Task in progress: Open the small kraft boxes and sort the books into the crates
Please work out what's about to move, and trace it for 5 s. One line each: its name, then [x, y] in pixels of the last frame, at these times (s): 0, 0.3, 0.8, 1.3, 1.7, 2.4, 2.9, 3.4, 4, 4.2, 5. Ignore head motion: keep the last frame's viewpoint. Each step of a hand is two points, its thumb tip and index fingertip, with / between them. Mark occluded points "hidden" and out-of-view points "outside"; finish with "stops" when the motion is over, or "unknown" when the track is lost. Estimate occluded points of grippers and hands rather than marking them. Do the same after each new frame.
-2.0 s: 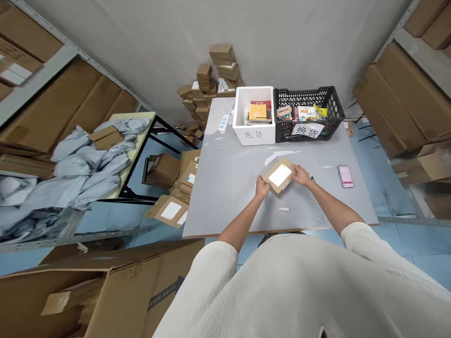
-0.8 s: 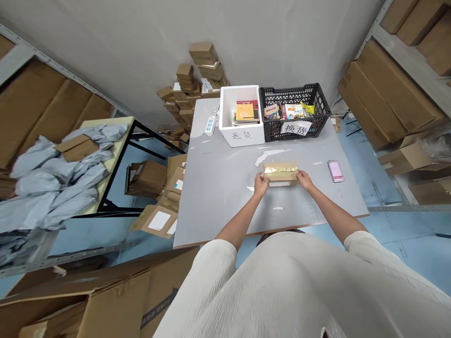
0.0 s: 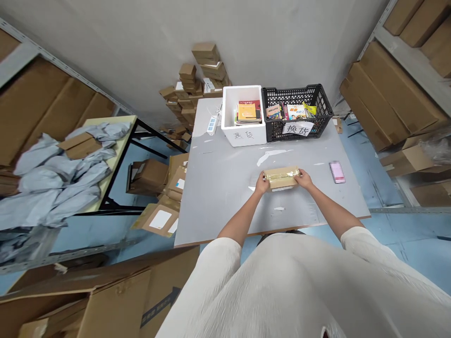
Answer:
small kraft box with white labels: [281, 178] [283, 177] [281, 178] [282, 183] [284, 178] [286, 179] [281, 176] [267, 176] [287, 176] [294, 176] [277, 176]
left hand: [270, 180]/[265, 170] [270, 178]/[266, 169] [268, 180]/[263, 175] [270, 181]/[264, 174] [269, 172]/[264, 168] [274, 183]/[269, 174] [278, 178]/[278, 173] [256, 175]/[256, 170] [277, 177]/[278, 171] [284, 177]/[286, 171] [270, 177]/[266, 173]
right hand: [294, 176]/[295, 170] [296, 176]/[296, 169] [297, 176]/[298, 174] [295, 178]/[296, 173] [299, 170]/[301, 167] [300, 180]/[301, 177] [298, 171]/[295, 172] [276, 177]/[277, 172] [297, 176]/[296, 172] [304, 176]/[303, 172] [290, 183]/[289, 178]

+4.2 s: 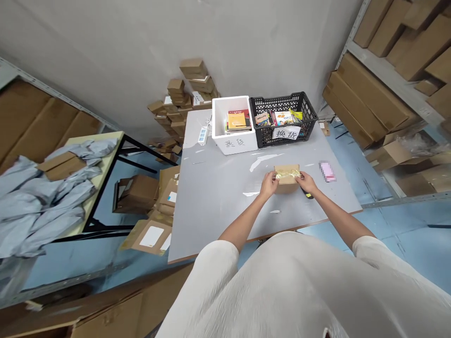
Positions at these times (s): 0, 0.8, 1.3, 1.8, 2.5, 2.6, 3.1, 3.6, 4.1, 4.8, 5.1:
small kraft box with white labels: [287, 177] [270, 179] [275, 181] [281, 182] [292, 179] [293, 179] [294, 181] [293, 181] [293, 181] [294, 181] [297, 180]
black and yellow utility knife: [308, 193] [308, 193] [301, 182] [302, 181] [313, 164] [311, 165] [297, 176] [296, 176] [297, 175] [300, 175] [307, 175]
left hand: [276, 179]/[278, 174] [263, 181]/[259, 177] [262, 187]/[260, 182] [270, 188]/[266, 183] [281, 186]/[275, 181] [282, 186]/[277, 181] [289, 186]/[281, 180] [289, 188]/[284, 176] stops
right hand: [296, 177]/[295, 173] [284, 185]/[282, 181] [299, 188]/[299, 184] [302, 190]/[304, 186] [315, 169]/[310, 168] [311, 170]/[307, 168] [299, 179]/[296, 178] [298, 178]/[296, 179] [297, 178]/[296, 179] [300, 178]/[301, 179] [308, 177]/[307, 178]

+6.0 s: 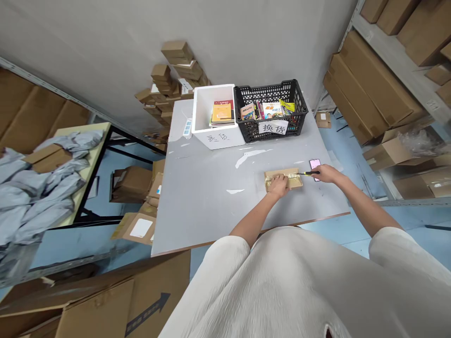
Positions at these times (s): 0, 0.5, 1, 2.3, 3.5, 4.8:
small kraft box with white labels: [284, 179] [279, 181] [278, 182] [278, 182] [278, 182] [272, 181]
black and yellow utility knife: [309, 173] [303, 176] [299, 176] [302, 178] [302, 180] [298, 181]
left hand: [289, 189]/[289, 181] [283, 191]/[284, 181] [283, 191]/[285, 181] [283, 191]/[285, 181] [287, 191]/[288, 182] [278, 180]/[280, 173]
right hand: [313, 175]/[312, 176] [307, 177]/[306, 178] [304, 175]/[303, 177] [306, 181]/[308, 184] [306, 182]/[307, 186] [302, 182]/[299, 183]

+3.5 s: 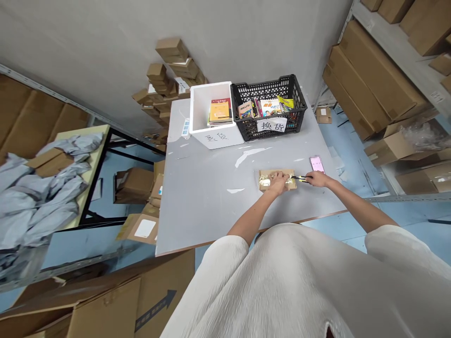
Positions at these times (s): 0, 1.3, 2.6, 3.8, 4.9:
small kraft box with white labels: [278, 180] [271, 179] [271, 180] [271, 182] [269, 173]
black and yellow utility knife: [302, 178] [298, 179] [295, 178] [278, 171] [285, 167]
left hand: [288, 190]/[288, 180] [278, 178]/[280, 172] [276, 180]/[281, 169] [276, 191]/[275, 178] [274, 191]/[273, 172]
right hand: [306, 180]/[307, 183] [302, 180]/[299, 181] [297, 182]/[294, 177] [280, 174]/[278, 171] [283, 170]/[285, 170]

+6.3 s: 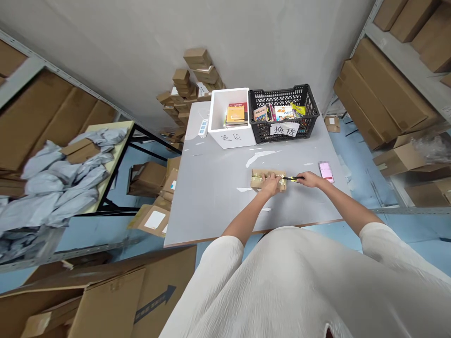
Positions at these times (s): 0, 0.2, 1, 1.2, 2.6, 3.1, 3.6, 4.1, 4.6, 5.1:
small kraft box with white labels: [268, 179] [268, 180] [269, 179] [269, 178] [269, 178] [271, 179] [278, 184] [277, 178] [280, 184] [280, 180]
left hand: [280, 190]/[281, 180] [280, 190]/[281, 181] [278, 180]/[280, 170] [274, 179]/[279, 169] [276, 179]/[280, 169] [272, 189]/[267, 172] [270, 184]/[263, 177] [271, 191]/[259, 174] [270, 186]/[264, 177] [267, 183]/[261, 171]
right hand: [297, 181]/[297, 183] [294, 182]/[296, 184] [297, 180]/[301, 184] [298, 181]/[296, 182] [301, 180]/[298, 174] [294, 181]/[293, 177] [293, 175]/[293, 173] [294, 179]/[295, 179] [297, 174]/[298, 175] [296, 172]/[299, 172]

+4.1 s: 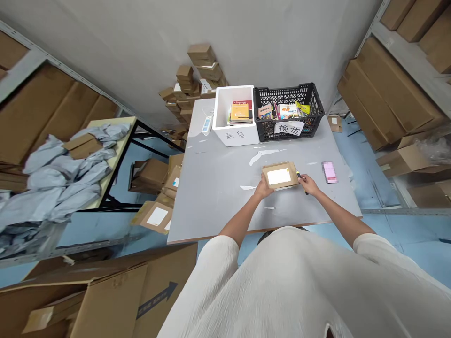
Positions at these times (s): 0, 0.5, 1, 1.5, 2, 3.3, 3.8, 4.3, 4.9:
small kraft box with white labels: [280, 177] [284, 182] [284, 179] [285, 179] [283, 181] [281, 181] [284, 182] [287, 183] [288, 182]
black and yellow utility knife: [302, 181] [306, 177] [305, 177] [306, 174] [286, 179] [283, 179] [285, 179] [287, 178] [295, 178]
left hand: [275, 190]/[263, 172] [274, 185]/[267, 176] [271, 182]/[265, 169] [272, 182]/[266, 172] [272, 185]/[270, 175] [272, 185]/[272, 176] [273, 186]/[273, 177] [281, 190]/[281, 174] [281, 190]/[281, 174]
right hand: [298, 178]/[299, 178] [301, 173]/[302, 174] [301, 171]/[303, 171] [302, 169]/[303, 170] [286, 180]/[284, 179] [284, 179]/[285, 179] [287, 180]/[287, 181] [290, 180]/[289, 181] [299, 181]/[298, 181]

